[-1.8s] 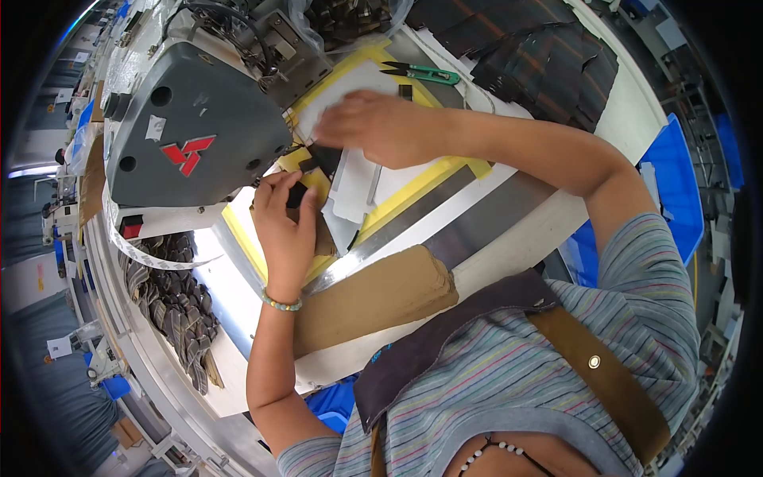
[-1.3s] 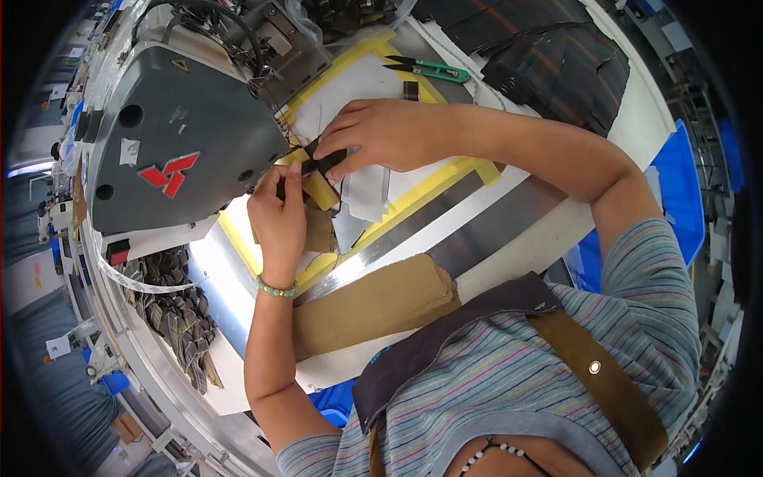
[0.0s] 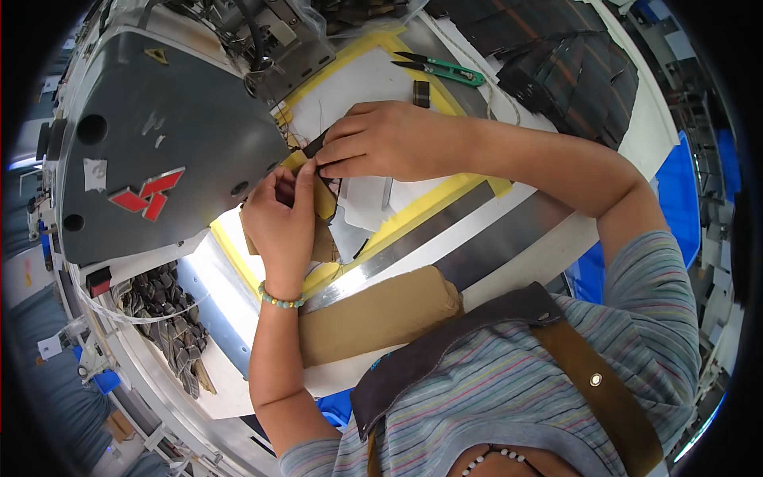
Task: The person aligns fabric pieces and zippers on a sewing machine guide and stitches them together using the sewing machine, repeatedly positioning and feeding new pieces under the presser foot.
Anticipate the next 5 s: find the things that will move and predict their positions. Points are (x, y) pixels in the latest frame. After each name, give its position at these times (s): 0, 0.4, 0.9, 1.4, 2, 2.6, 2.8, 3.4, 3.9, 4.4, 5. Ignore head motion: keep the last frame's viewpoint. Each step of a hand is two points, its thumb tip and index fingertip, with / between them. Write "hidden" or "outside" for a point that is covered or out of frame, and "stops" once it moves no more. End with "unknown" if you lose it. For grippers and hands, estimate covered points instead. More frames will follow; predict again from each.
tan, white and dark fabric shoe upper: (340, 215) (340, 213) (340, 213) (340, 213) (348, 215) (342, 215) (343, 215) (341, 213) (334, 208) (315, 192) (317, 197)
left hand: (299, 167)/(295, 186) (301, 164)/(295, 183) (301, 180)/(298, 178) (306, 210)/(300, 183) (327, 202)/(321, 171) (309, 198)/(278, 165) (298, 209)/(276, 178) (312, 223)/(289, 171) (307, 219)/(285, 168) (290, 202)/(274, 161) (290, 208)/(277, 161)
right hand: (360, 168)/(334, 172) (357, 171)/(331, 173) (358, 172)/(332, 174) (358, 174)/(338, 176) (360, 171)/(331, 170) (363, 168)/(328, 168) (363, 169)/(326, 169) (359, 170)/(325, 168) (354, 163)/(322, 162) (339, 141)/(316, 140) (338, 155)/(309, 155)

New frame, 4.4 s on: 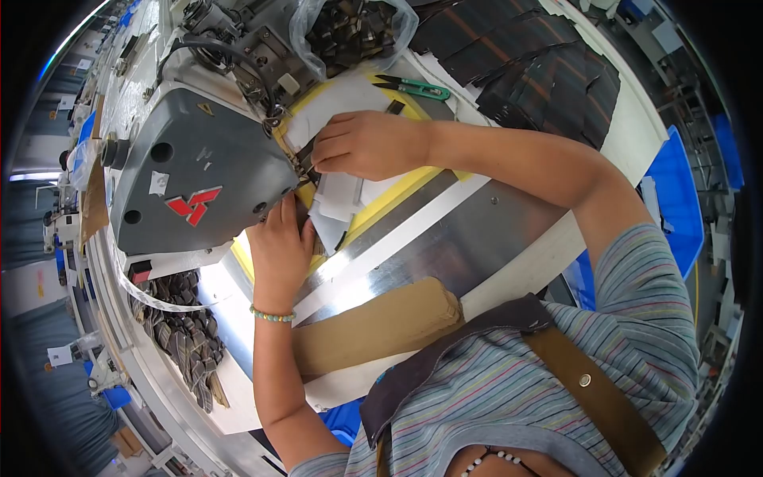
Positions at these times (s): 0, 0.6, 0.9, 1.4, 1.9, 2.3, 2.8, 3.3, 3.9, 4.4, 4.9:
tan, white and dark fabric shoe upper: (322, 215) (324, 219) (325, 232) (324, 231) (323, 227) (322, 224) (325, 226) (326, 231) (323, 232) (322, 230) (322, 226)
left hand: (301, 224)/(286, 188) (301, 229)/(289, 188) (306, 244)/(292, 197) (280, 473)/(278, 465) outside outside outside (317, 418)/(329, 373) (300, 284)/(292, 260) (291, 272)/(283, 249) (370, 424)/(399, 376)
right hand: (341, 170)/(321, 170) (340, 182)/(316, 182) (346, 178)/(322, 176) (351, 170)/(319, 174) (352, 169)/(318, 175) (352, 165)/(318, 173) (355, 167)/(319, 175) (357, 171)/(320, 174) (357, 178)/(320, 174) (357, 178)/(321, 171) (361, 172)/(319, 171)

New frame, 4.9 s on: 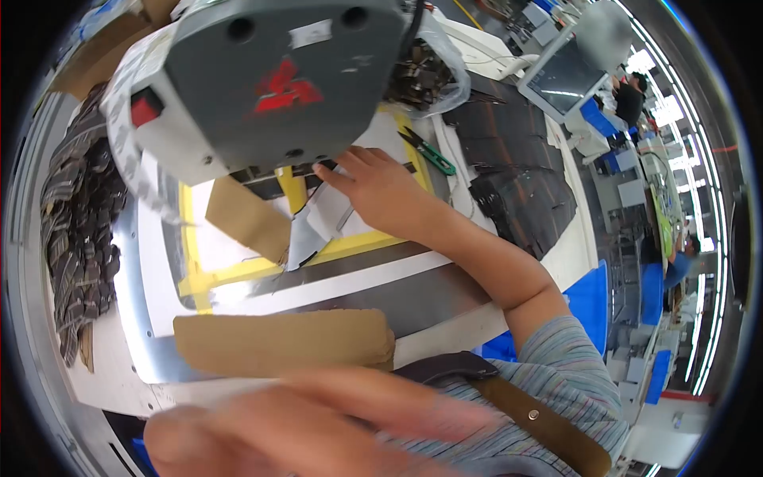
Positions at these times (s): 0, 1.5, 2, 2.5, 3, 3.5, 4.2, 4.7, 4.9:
tan, white and dark fabric shoe upper: (292, 221) hidden (295, 229) (290, 229) (290, 253) (311, 337) (320, 311) (284, 287) (275, 279)
green thread snips: (429, 151) (429, 151) (429, 151) (429, 151) (429, 151) (429, 151) (344, 225) (392, 203) (408, 196)
left hand: (387, 423)/(428, 367) (258, 191)/(403, 179) (268, 243)/(257, 203) (261, 205)/(251, 176) (254, 204)/(251, 180) (289, 318)/(287, 289) (301, 318)/(303, 278) (259, 299)/(259, 261) (249, 297)/(252, 258)
right hand: (355, 191)/(321, 168) (354, 196)/(321, 172) (353, 194)/(324, 171) (350, 195)/(324, 171) (345, 204)/(319, 183) (395, 281)/(381, 273) (351, 223)/(331, 226) (336, 232)/(356, 214) (361, 200)/(374, 186)

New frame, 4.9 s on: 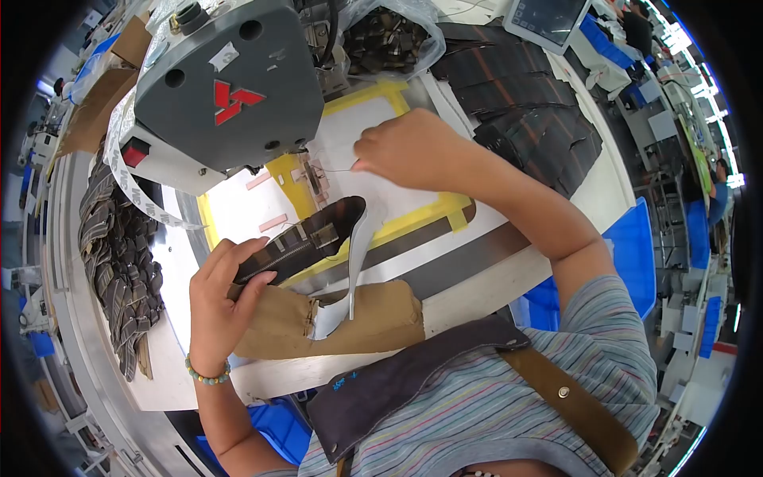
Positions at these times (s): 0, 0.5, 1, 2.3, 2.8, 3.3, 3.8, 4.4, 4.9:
tan, white and dark fabric shoe upper: (310, 262) (512, 196) (607, 266) stops
green thread snips: (407, 156) (439, 137) stops
stack of tan fabric pieces: (331, 320) (331, 320) (322, 293) (306, 297) stops
tan fabric strip: hidden hidden hidden hidden (118, 295) (256, 210) stops
left hand: (267, 279)/(262, 243) (347, 291)/(323, 216) (328, 290)/(301, 232) (290, 260)/(293, 254) (99, 271)/(80, 251) (264, 190)/(265, 190) stops
right hand: (359, 171)/(371, 155) (571, 158)/(557, 137) (643, 170)/(647, 155) (326, 270)/(329, 256) (367, 216)/(354, 189) (341, 201)/(320, 173) (351, 170)/(341, 150) (348, 160)/(341, 152) (348, 208)/(321, 189)

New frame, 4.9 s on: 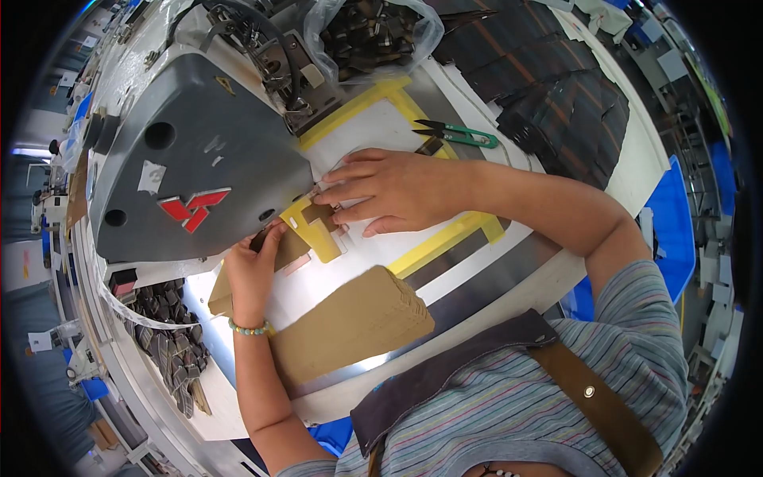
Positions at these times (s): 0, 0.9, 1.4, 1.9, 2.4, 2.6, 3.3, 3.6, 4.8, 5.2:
tan fabric strip: (279, 250) (260, 258) (251, 269) (253, 269) (247, 277) (247, 277) (247, 277) (247, 277) (261, 246) (243, 270)
dark striped fabric strap: hidden hidden hidden hidden hidden (230, 359) (317, 359) (318, 361) (259, 272) (277, 249)
left hand: (276, 226)/(277, 226) (216, 307)/(201, 281) (182, 347)/(170, 330) (177, 381)/(175, 374) (155, 401)/(148, 397) (247, 373)/(241, 370) (326, 358)/(311, 350) (322, 354)/(308, 353) (242, 268)/(239, 269) (267, 233)/(257, 239)
right hand: (372, 236)/(339, 221) (370, 237)/(340, 226) (372, 236)/(340, 224) (372, 238)/(339, 227) (352, 269)/(312, 252) (323, 327)/(311, 313) (378, 356)/(360, 337) (378, 345)/(350, 326) (370, 239)/(339, 223) (366, 226)/(340, 217)

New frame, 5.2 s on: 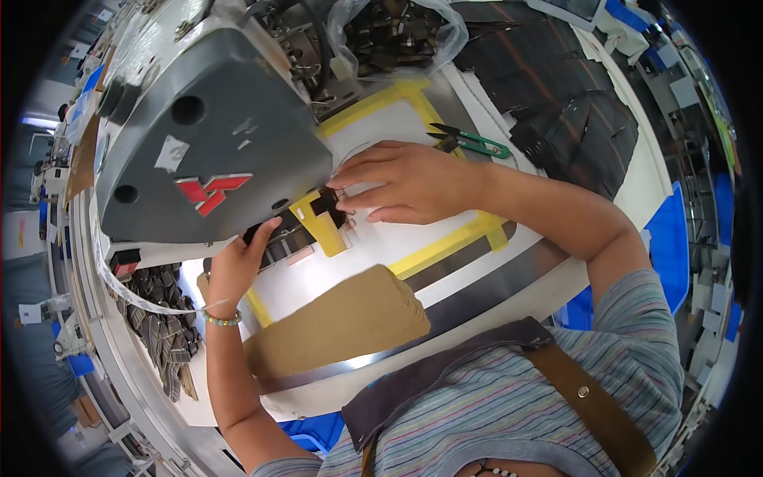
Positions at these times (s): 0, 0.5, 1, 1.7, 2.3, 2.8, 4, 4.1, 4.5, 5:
tan fabric strip: (246, 257) (221, 289) stops
dark striped fabric strap: (281, 238) (264, 245) stops
left hand: (272, 222)/(261, 226) (323, 267)/(307, 230) (324, 269)/(305, 228) (314, 267)/(298, 227) (318, 267)/(300, 229) (317, 271)/(301, 225) (319, 277)/(301, 230) (319, 278)/(300, 232) (316, 281)/(300, 231) (308, 270)/(295, 230)

